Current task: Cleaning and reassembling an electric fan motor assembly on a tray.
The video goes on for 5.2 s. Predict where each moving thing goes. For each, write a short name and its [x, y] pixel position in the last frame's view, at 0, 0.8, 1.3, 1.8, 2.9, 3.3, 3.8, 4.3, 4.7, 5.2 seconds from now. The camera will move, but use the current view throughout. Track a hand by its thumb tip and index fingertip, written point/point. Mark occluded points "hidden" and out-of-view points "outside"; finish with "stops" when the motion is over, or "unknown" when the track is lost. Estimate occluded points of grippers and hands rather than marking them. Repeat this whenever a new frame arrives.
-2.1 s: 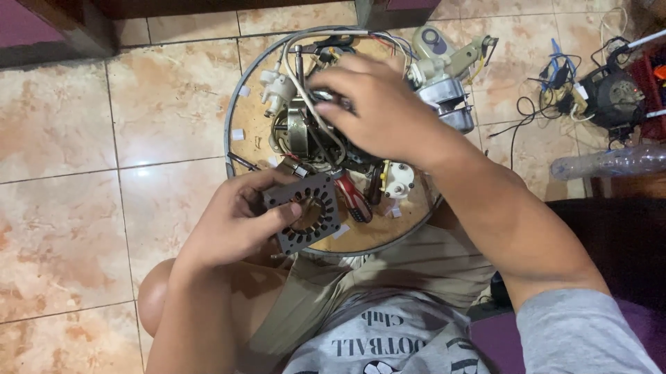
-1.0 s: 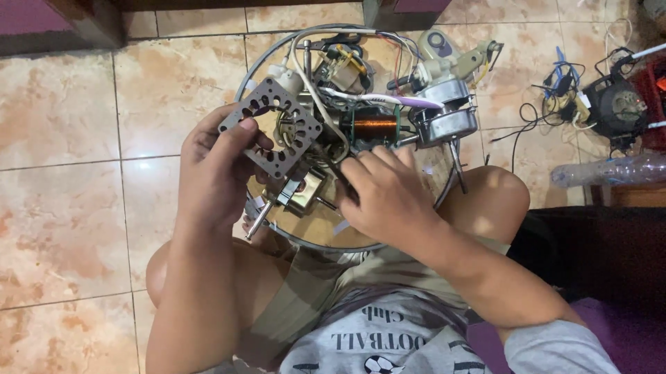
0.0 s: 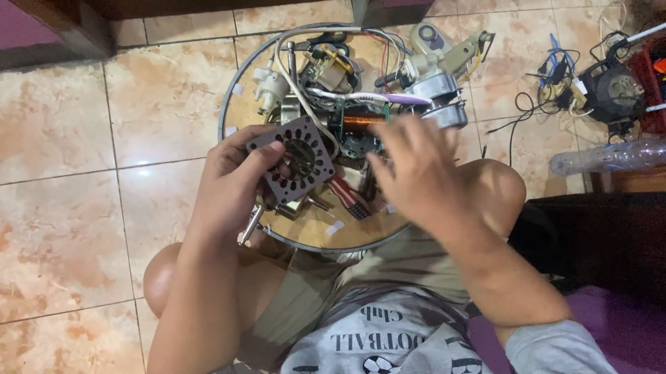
square slotted metal stator core: [291, 159] [290, 156] [271, 140] [280, 158] [298, 165] [298, 164] [299, 162] [304, 167] [305, 171] [319, 178]
screwdriver with red stars-and-stripes handle: [347, 194] [337, 191] [502, 177] [364, 82] [335, 85] [331, 91] [344, 97] stops
small white round plastic timer: [393, 173] [393, 173] [393, 173] [393, 173] [393, 173] [393, 173] [393, 173] [419, 168] [420, 163] hidden
left hand: [277, 145]/[282, 131] [269, 146]/[272, 128] [245, 133]/[256, 114] [257, 149]/[268, 130] [281, 160]/[289, 142] [281, 160]/[289, 142] [280, 157]/[288, 140] [289, 165]/[294, 147] [297, 168]/[301, 150] [312, 181]/[320, 159]
right hand: [374, 153]/[375, 128] [334, 207]/[345, 185] [488, 194]/[477, 154] [385, 97]/[375, 85] [361, 91]/[340, 75] [360, 101]/[335, 84] [417, 195]/[401, 149] [428, 188]/[419, 149] [403, 165]/[410, 131] [369, 134]/[373, 105]

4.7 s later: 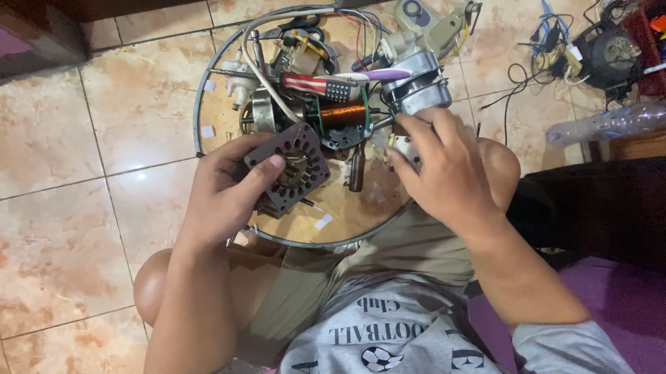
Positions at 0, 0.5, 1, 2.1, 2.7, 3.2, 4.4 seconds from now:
square slotted metal stator core: [287, 166] [300, 173] [303, 175] [303, 176] [307, 179] [309, 178] [318, 161]
green spool of copper wire: [342, 114] [343, 114] [346, 116] [352, 122] [356, 121] [362, 117] [466, 114]
left hand: [278, 164]/[282, 145] [292, 178]/[300, 153] [295, 179]/[303, 155] [295, 177]/[304, 156] [296, 182]/[305, 161] [301, 181]/[309, 161] [313, 171]/[319, 145]
right hand: [391, 152]/[395, 117] [355, 123]/[356, 92] [359, 123]/[358, 94] [356, 135]/[361, 106] [360, 133]/[369, 101] [368, 132]/[378, 103] [457, 138]/[490, 105]

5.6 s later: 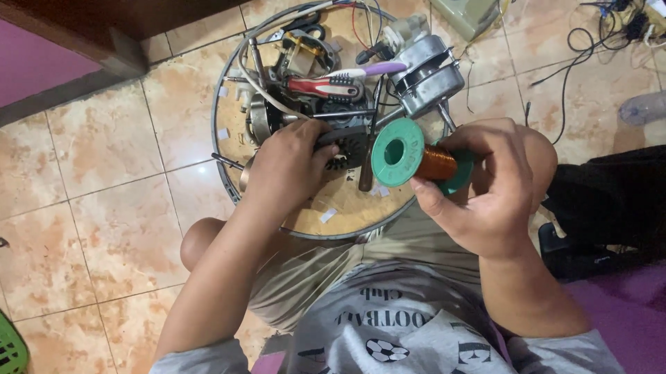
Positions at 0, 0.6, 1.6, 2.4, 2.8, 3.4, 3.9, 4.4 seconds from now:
square slotted metal stator core: [341, 149] [334, 153] hidden [286, 174] stops
green spool of copper wire: [429, 161] [419, 164] [321, 166] [272, 119] [266, 121] [271, 140] [289, 148] [303, 153]
left hand: [330, 150]/[325, 136] [323, 154]/[313, 129] [297, 190]/[290, 147] [270, 136]/[250, 114] [271, 136]/[240, 115] [275, 165]/[247, 135] [292, 170]/[261, 148] [301, 173]/[274, 149]
right hand: [413, 180]/[447, 146] [405, 182]/[438, 145] [357, 178]/[342, 140] [335, 184]/[330, 186] [334, 189]/[334, 189] [343, 166]/[338, 161] [355, 188]/[346, 174] [355, 185]/[348, 165]

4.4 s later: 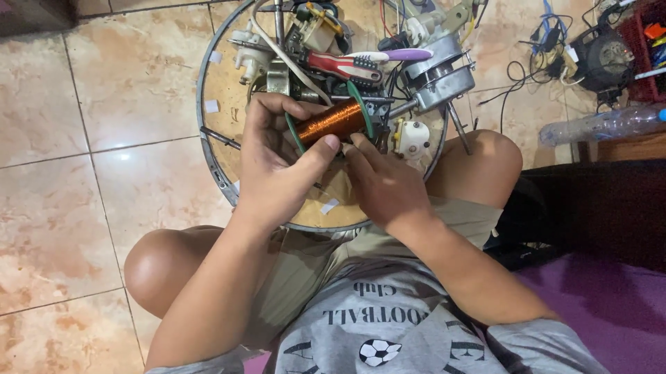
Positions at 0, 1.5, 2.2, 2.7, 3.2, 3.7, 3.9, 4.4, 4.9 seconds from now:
green spool of copper wire: [330, 123] [336, 148] [342, 132] [345, 137] [343, 136] [345, 138] [338, 137] [347, 143] [332, 114]
left hand: [325, 145]/[298, 115] [331, 167]/[328, 127] [340, 154]/[325, 121] [343, 160]/[328, 128] [341, 159]/[327, 128] [341, 159]/[331, 128] [338, 158]/[325, 130] [344, 165]/[335, 134] [333, 136]/[324, 107]
right hand: [353, 169]/[351, 147] [380, 156]/[365, 134] [354, 174]/[351, 149] [354, 173]/[354, 149] [357, 178]/[350, 149] [348, 179]/[351, 150] [345, 181]/[352, 145] [365, 184]/[356, 159] [372, 159]/[369, 149]

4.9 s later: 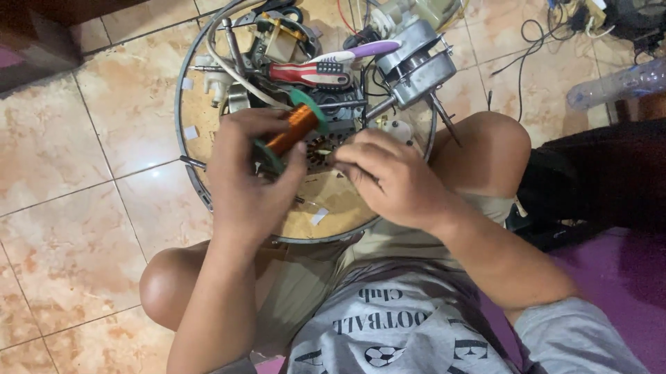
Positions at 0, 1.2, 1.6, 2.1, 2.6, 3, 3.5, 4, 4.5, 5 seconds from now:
green spool of copper wire: [291, 130] [314, 196] [314, 195] [299, 197] [308, 200] [309, 188] [308, 193] [293, 192] [294, 198] [289, 198]
left hand: [297, 151]/[279, 126] [326, 212]/[317, 178] [325, 211]/[315, 177] [310, 210]/[304, 172] [314, 217]/[309, 183] [315, 204]/[311, 162] [312, 207]/[310, 165] [303, 215]/[300, 166] [301, 222]/[301, 174] [291, 221]/[297, 171]
right hand: [347, 167]/[338, 159] [335, 175]/[329, 158] [388, 150]/[389, 140] [352, 139]/[346, 112] [341, 195]/[322, 166] [347, 184]/[331, 151] [350, 181]/[348, 169] [342, 185]/[329, 155] [348, 190]/[338, 172] [348, 185]/[343, 166]

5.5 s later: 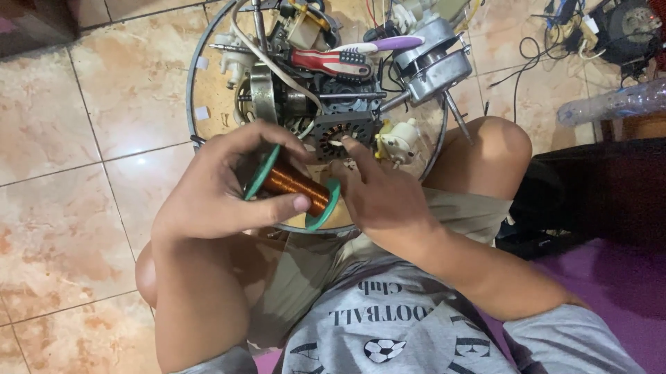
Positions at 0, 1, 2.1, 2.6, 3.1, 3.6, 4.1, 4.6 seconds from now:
green spool of copper wire: [295, 188] [314, 138] [282, 128] [248, 107] [239, 108] [216, 97] [217, 92] [170, 84]
left hand: [299, 211]/[301, 159] [326, 161]/[319, 106] [294, 150]/[286, 104] [261, 128]/[242, 83] [252, 128]/[235, 85] [225, 115]/[204, 70] [234, 104]/[203, 66] [181, 91]/[153, 55]
right hand: [347, 189]/[341, 168] [344, 162]/[350, 158] [346, 164]/[349, 152] [340, 175]/[342, 159] [338, 167]/[344, 159] [352, 180]/[354, 159] [360, 183]/[358, 170] [350, 196]/[359, 187]

